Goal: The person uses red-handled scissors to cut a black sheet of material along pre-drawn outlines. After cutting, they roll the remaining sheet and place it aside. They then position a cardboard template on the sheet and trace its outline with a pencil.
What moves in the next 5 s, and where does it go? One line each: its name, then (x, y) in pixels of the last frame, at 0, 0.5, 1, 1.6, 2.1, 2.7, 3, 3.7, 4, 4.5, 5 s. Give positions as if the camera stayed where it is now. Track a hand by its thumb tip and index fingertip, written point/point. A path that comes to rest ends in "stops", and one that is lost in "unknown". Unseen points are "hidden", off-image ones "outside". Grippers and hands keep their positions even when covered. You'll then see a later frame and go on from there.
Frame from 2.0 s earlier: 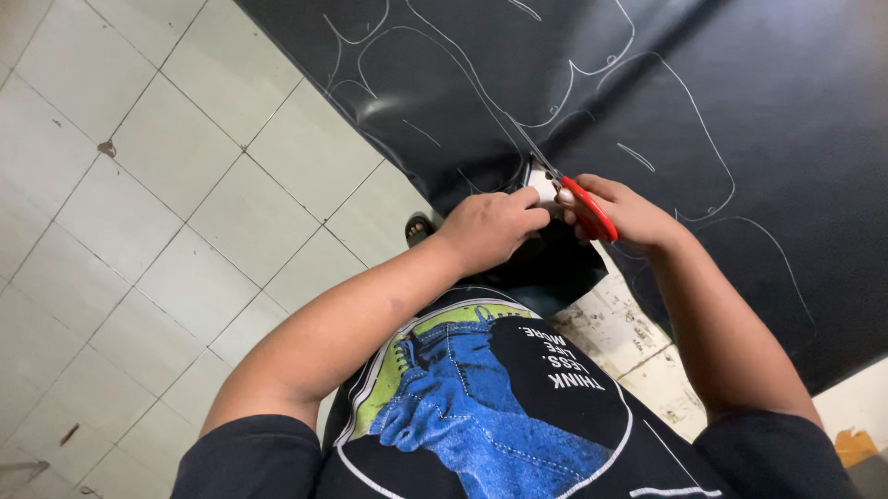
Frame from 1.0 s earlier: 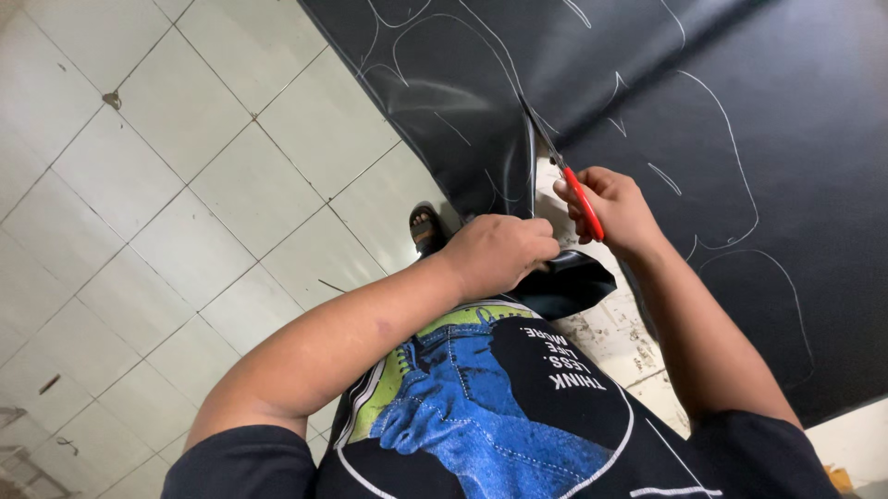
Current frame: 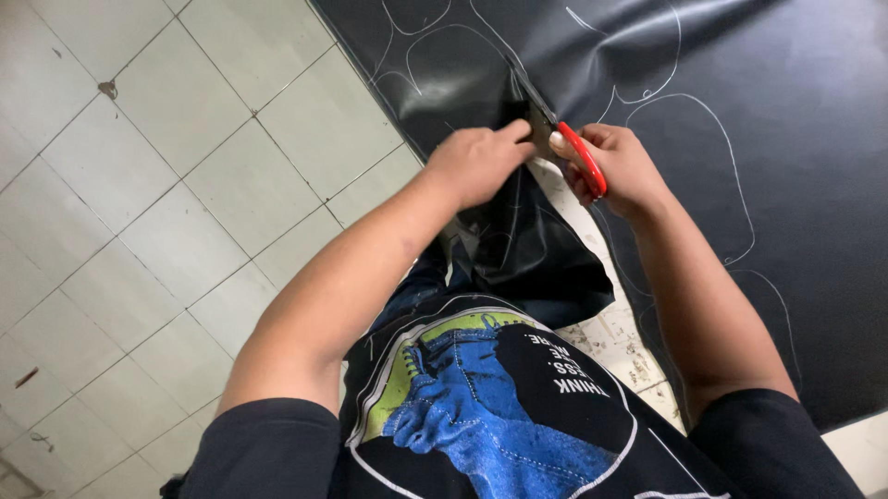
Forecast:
red-handled scissors: (566, 134) (543, 104) (527, 81) (522, 82) (522, 85) (500, 53) (482, 29) outside outside outside outside
black sheet strip with blue-grey backing: (506, 208) (502, 233) (505, 242) (441, 135) (452, 132) (438, 145) (437, 143) (424, 136) (429, 137) (408, 91) (404, 66)
left hand: (510, 169)/(521, 163) (505, 184)/(513, 188) (513, 200)/(522, 204) (454, 76)/(480, 60) (457, 89)/(473, 90) (447, 106)/(458, 109) (444, 107)/(454, 109) (426, 111)/(431, 114) (433, 109)/(437, 105) outside outside
right hand: (556, 135)/(562, 158) (533, 103)/(539, 127) (516, 76)/(521, 101) (509, 85)/(522, 108) (508, 90)/(519, 103) (487, 54)/(500, 79) (468, 23)/(479, 52) outside/(454, 24) outside outside outside

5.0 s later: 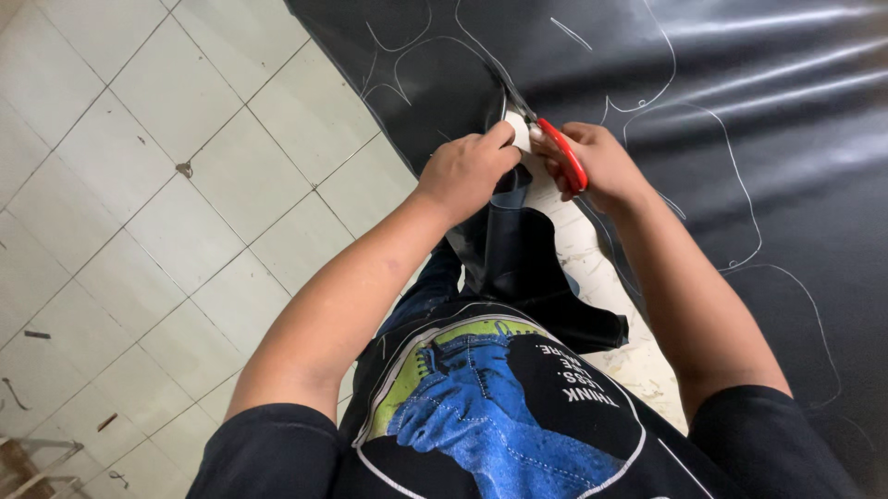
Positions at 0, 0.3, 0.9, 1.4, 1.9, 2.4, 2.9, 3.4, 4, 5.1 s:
red-handled scissors: (547, 133) (546, 128) (555, 108) (537, 114) (508, 82) (492, 57) (469, 27) (449, 4) outside outside
black sheet strip with blue-grey backing: (516, 247) (509, 248) (508, 251) (479, 210) (482, 213) (461, 177) (459, 177) (451, 170) (439, 170) (428, 177)
left hand: (504, 162)/(509, 163) (499, 175)/(503, 174) (540, 198)/(543, 203) (490, 170)/(494, 168) (485, 182)/(483, 181) (448, 114)/(469, 103) (448, 114)/(450, 111) (433, 106)/(439, 105) (418, 114)/(430, 109) (418, 134)/(426, 130)
right hand: (535, 130)/(539, 153) (535, 123)/(539, 146) (551, 111)/(555, 133) (529, 128)/(543, 152) (502, 100)/(514, 120) (491, 78)/(511, 107) (468, 42)/(481, 79) (446, 14)/(463, 60) outside/(462, 34) outside

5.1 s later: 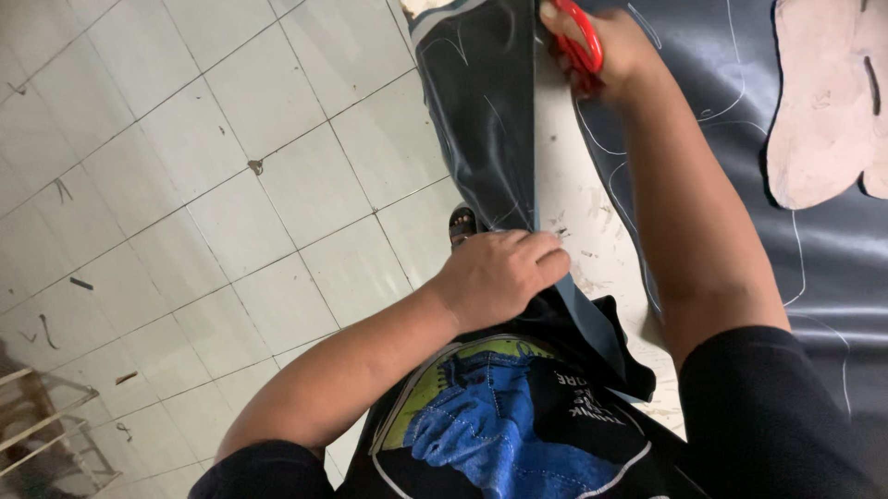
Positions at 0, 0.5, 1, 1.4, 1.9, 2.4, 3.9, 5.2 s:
red-handled scissors: (574, 28) (583, 80) (665, 90) stops
black sheet strip with blue-grey backing: (548, 308) (546, 298) (553, 246) (571, 207) outside hidden (711, 378) (760, 371)
left hand: (546, 267)/(553, 264) (543, 255)/(548, 248) (512, 132)/(540, 132) (606, 22)/(602, 15) (763, 350)/(748, 338) (772, 246)/(787, 216) (559, 289)/(561, 280) (675, 349)/(714, 334)
right hand: (544, 9)/(559, 51) (570, 82)/(607, 77) (622, 321)/(636, 273) (587, 382)/(599, 380) unknown

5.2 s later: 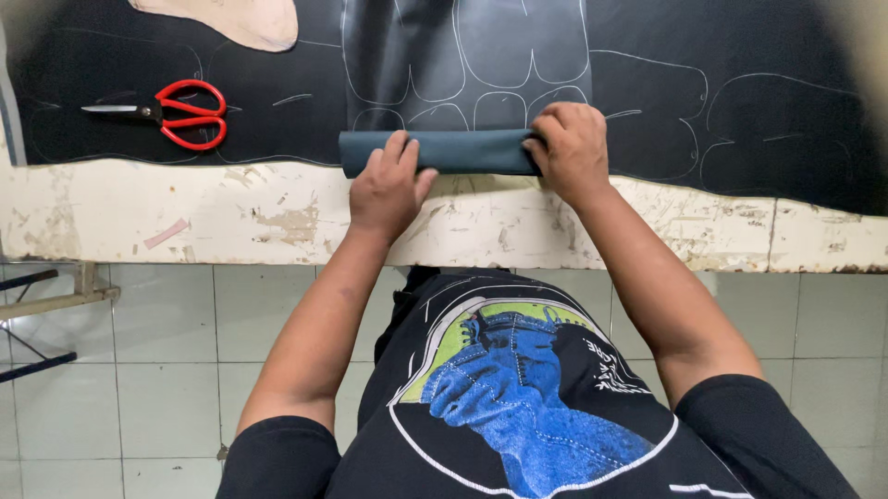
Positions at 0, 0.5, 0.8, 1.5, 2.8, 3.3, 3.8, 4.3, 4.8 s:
black sheet strip with blue-grey backing: (462, 118) (487, 187) (490, 203) (491, 134) (494, 164) (492, 148) (483, 222) (494, 186) (506, 180)
left hand: (423, 175)/(411, 142) (424, 253)/(423, 238) (424, 252)/(415, 236) (424, 196)/(415, 154) (428, 224)/(433, 207) (438, 186)/(424, 167) (424, 252)/(418, 227) (434, 229)/(435, 202) (442, 223)/(446, 203)
right hand: (522, 154)/(529, 129) (564, 245)/(559, 228) (558, 246)/(556, 224) (535, 165)/(546, 134) unknown

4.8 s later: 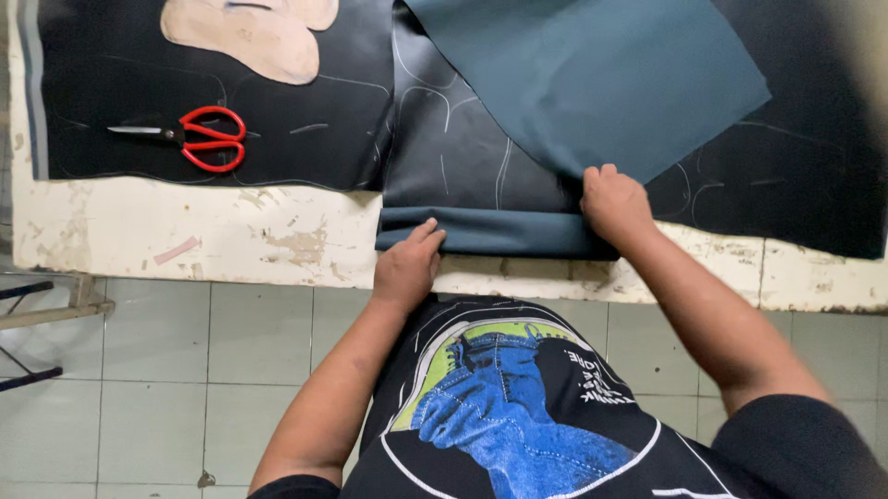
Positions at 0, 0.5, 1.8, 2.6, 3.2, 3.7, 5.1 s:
black sheet strip with blue-grey backing: (499, 215) (510, 220) (502, 206) (498, 233) (524, 264) (539, 213) (551, 182)
left hand: (436, 253)/(441, 234) (439, 247)/(445, 228) (426, 212)/(420, 185) (423, 219)/(429, 185) (425, 239)/(406, 245) (391, 193)/(387, 194) (385, 256)/(389, 259)
right hand: (589, 192)/(594, 174) (592, 89)/(604, 46) (546, 243)/(562, 210) (558, 274)/(570, 234) (562, 292)/(554, 258) (544, 227)/(565, 190) (526, 196)/(529, 156)

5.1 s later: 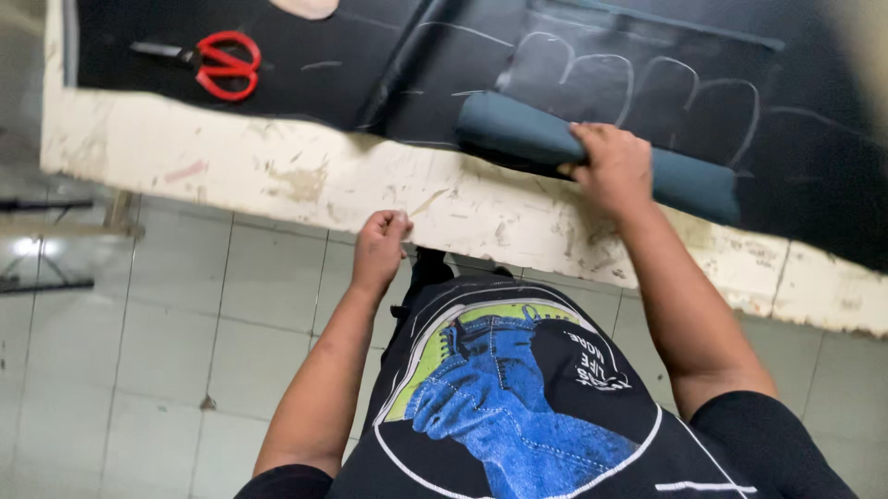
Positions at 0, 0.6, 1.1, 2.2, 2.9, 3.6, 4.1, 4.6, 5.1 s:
black sheet strip with blue-grey backing: (590, 155) (564, 136) (338, 261) outside outside outside outside outside outside
left hand: (402, 214)/(406, 218) (408, 260)/(411, 252) (272, 294)/(253, 257) outside outside outside outside outside outside
right hand: (560, 167)/(570, 124) (569, 163)/(577, 135) (373, 240)/(356, 220) outside outside outside outside outside outside

